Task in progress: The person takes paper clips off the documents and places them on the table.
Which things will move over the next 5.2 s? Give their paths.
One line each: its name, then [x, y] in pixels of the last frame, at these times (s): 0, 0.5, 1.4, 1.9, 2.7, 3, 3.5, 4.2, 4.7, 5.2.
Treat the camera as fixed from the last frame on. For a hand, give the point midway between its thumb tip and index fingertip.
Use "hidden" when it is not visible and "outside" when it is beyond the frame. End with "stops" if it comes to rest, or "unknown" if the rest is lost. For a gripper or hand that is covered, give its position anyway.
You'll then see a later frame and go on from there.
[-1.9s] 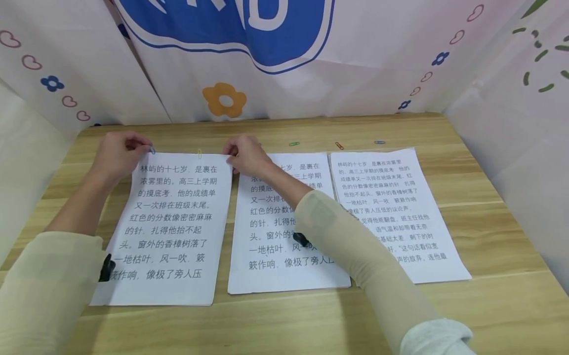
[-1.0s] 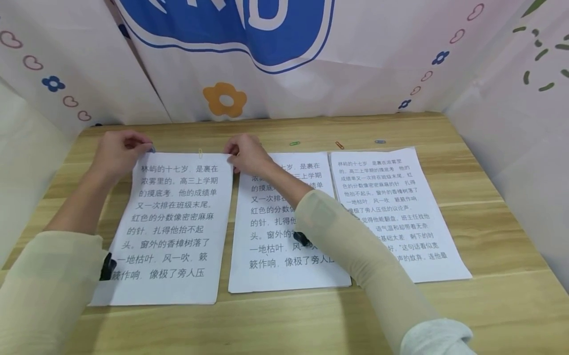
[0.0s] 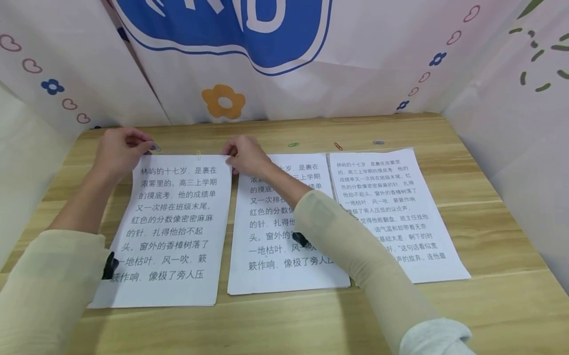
blue paper clip: [156, 147] [165, 147] [170, 149] stops
left hand: [146, 144] [155, 143] [160, 146] [162, 147] [164, 148] [160, 149] [158, 152] [153, 148] [155, 158] [153, 159]
right hand: [218, 159] [218, 159] [218, 159] [218, 159] [217, 160] [217, 160] [218, 159] [218, 159] [219, 159] [207, 155]

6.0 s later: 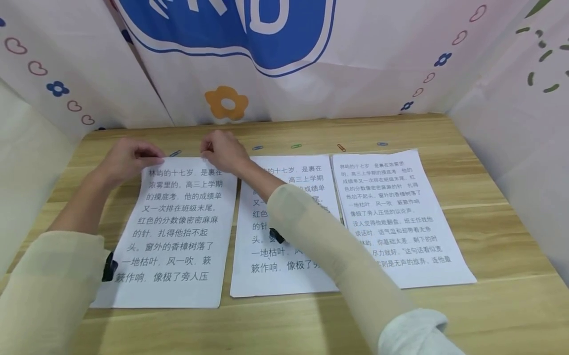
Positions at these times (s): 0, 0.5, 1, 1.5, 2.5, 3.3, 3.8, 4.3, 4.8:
yellow paper clip: [202, 155] [204, 154] [204, 154] [207, 154] [210, 153] stops
right hand: [195, 154] [196, 153] [197, 154] [200, 155] [203, 150] [210, 146] stops

